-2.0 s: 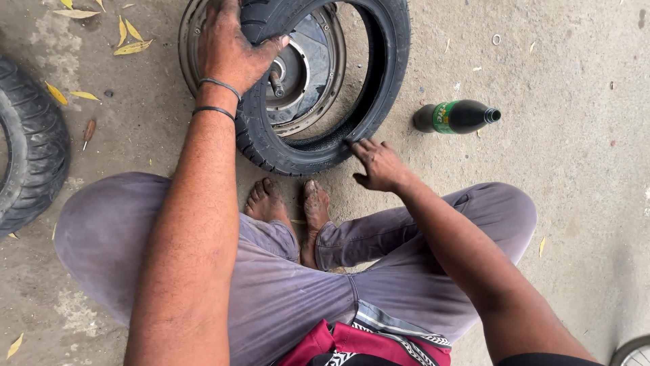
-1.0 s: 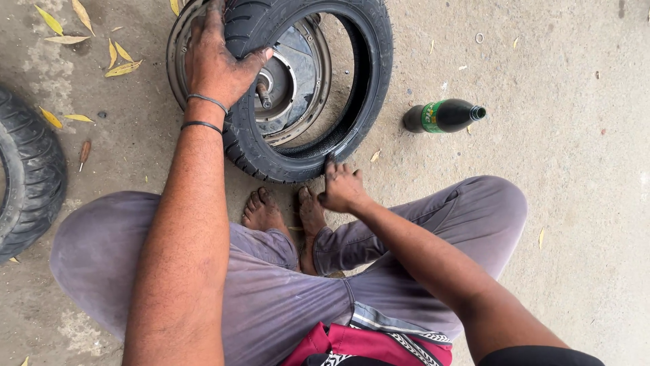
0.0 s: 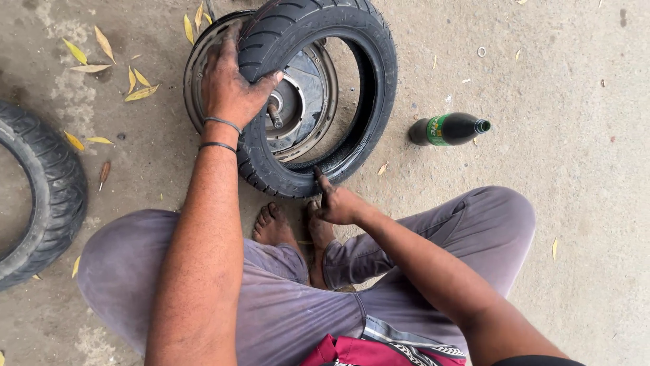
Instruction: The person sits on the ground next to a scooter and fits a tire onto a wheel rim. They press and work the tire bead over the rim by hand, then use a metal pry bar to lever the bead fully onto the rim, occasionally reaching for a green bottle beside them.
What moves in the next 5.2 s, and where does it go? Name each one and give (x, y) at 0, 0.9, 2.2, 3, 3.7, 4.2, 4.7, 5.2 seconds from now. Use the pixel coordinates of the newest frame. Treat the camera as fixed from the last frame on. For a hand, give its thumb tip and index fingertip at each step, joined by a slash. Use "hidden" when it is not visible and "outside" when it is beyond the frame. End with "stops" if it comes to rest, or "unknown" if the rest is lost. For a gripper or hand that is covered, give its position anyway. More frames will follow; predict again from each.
new black scooter tire: (315, 98) (307, 98) (289, 79) (287, 81) (287, 77) (288, 79) (288, 79) (285, 84)
left hand: (279, 77)/(236, 20) (268, 133)/(223, 86) (272, 86)/(211, 32) (271, 85)/(212, 31) (269, 85)/(214, 34) (267, 82)/(214, 31) (267, 80)/(208, 21) (264, 71)/(210, 7)
right hand: (336, 201)/(328, 157) (336, 186)/(334, 164) (358, 143)/(353, 122) (352, 162)/(345, 139) (341, 171)/(344, 143) (349, 160)/(348, 136) (318, 181)/(326, 148) (320, 175)/(334, 151)

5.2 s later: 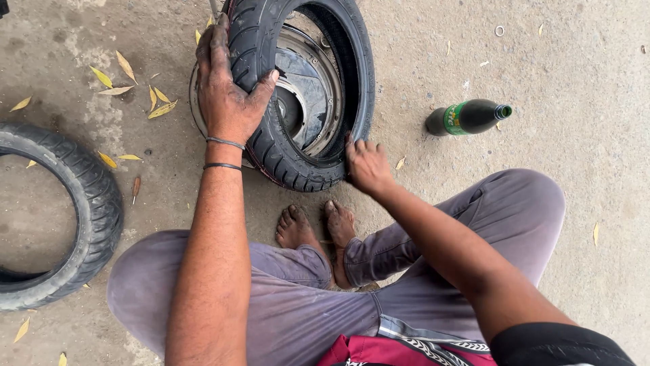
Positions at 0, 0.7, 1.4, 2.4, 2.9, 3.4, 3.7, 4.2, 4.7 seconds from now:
left hand: (275, 76)/(219, 19) (275, 76)/(219, 20) (277, 77)/(221, 20) (272, 76)/(219, 21) (267, 66)/(203, 38) (270, 64)/(220, 16) (254, 58)/(205, 26) stops
right hand: (340, 173)/(352, 147) (344, 169)/(346, 159) (369, 160)/(352, 124) (350, 177)/(353, 144) (344, 176)/(345, 147) (293, 207)/(312, 167) (346, 170)/(347, 136) (335, 177)/(341, 164) (337, 183)/(334, 150)

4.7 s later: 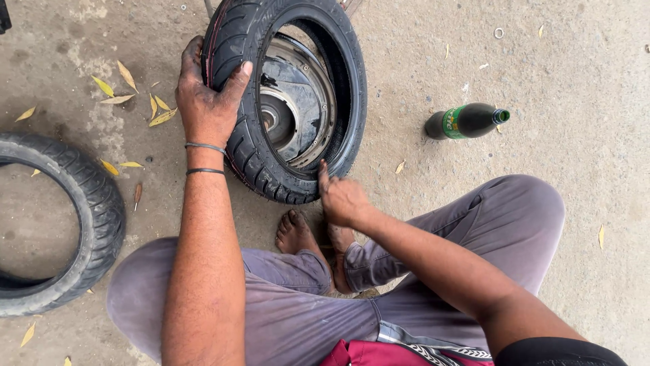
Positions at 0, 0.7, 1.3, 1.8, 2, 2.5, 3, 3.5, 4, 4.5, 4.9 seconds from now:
green plastic Sprite bottle: (465, 122) (465, 122) (465, 122) (465, 124) (455, 154) (471, 104) (470, 97) stops
left hand: (249, 67)/(206, 37) (248, 68)/(206, 39) (245, 67)/(206, 42) (239, 68)/(208, 43) (238, 69)/(207, 44) (238, 63)/(201, 46) (276, 133)/(195, 85) (262, 66)/(204, 22) stops
right hand: (337, 188)/(334, 156) (342, 188)/(344, 148) (427, 128)/(436, 119) (481, 140)/(491, 130) (465, 207)/(470, 203) (494, 100)/(499, 99) (496, 88)/(513, 79) (391, 141)/(390, 123) (361, 180)/(344, 148) (358, 188)/(348, 153) (358, 181)/(354, 167)

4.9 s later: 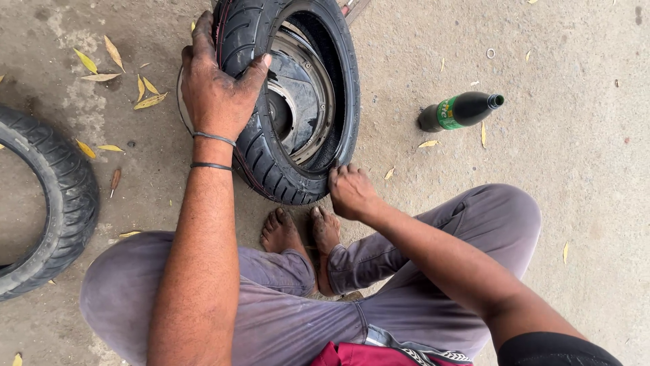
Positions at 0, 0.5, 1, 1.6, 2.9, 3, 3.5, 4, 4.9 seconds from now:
right hand: (346, 184)/(344, 170) (351, 167)/(342, 130) (350, 156)/(351, 137) (352, 145)/(354, 124) (318, 219)/(325, 175) (336, 202)/(337, 160) (355, 144)/(351, 119) (355, 117)/(338, 92) (353, 130)/(351, 106)

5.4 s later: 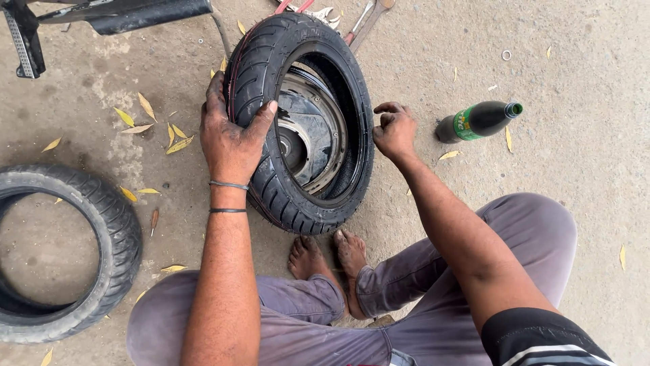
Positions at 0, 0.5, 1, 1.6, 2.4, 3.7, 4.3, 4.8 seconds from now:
new black scooter tire: (299, 123) (297, 123) (300, 124) (300, 131) (332, 117) (325, 120) stops
green plastic Sprite bottle: (477, 121) (477, 121) (477, 121) (477, 121) (477, 121) (475, 124) (471, 165) (479, 111)
left hand: (277, 107)/(220, 73) (275, 107)/(219, 74) (275, 106)/(220, 73) (257, 101)/(214, 77) (309, 125)/(260, 70) (294, 106)/(245, 73) (291, 103)/(244, 75) (290, 102)/(246, 73)
right hand: (380, 125)/(383, 130) (354, 134)/(366, 126) (345, 156)/(361, 121) (331, 233)/(332, 188) (326, 226)/(342, 181) (483, 121)/(499, 110) (485, 209)/(491, 203) (508, 98)/(512, 93)

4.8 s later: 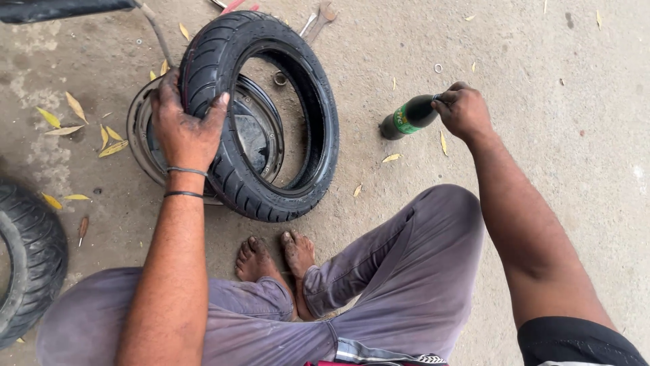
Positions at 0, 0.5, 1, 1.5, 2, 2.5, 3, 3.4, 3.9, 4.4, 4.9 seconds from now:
left hand: (224, 100)/(176, 69) (226, 98)/(176, 67) (230, 97)/(177, 66) stops
right hand: (433, 104)/(436, 99) (422, 106)/(434, 97) (340, 182)/(328, 153) (346, 156)/(328, 127) (354, 147)/(335, 125) (335, 197)/(311, 166) (346, 157)/(321, 133) (340, 173)/(339, 155) (334, 138)/(330, 108) (344, 125)/(320, 105) (328, 221)/(312, 185)

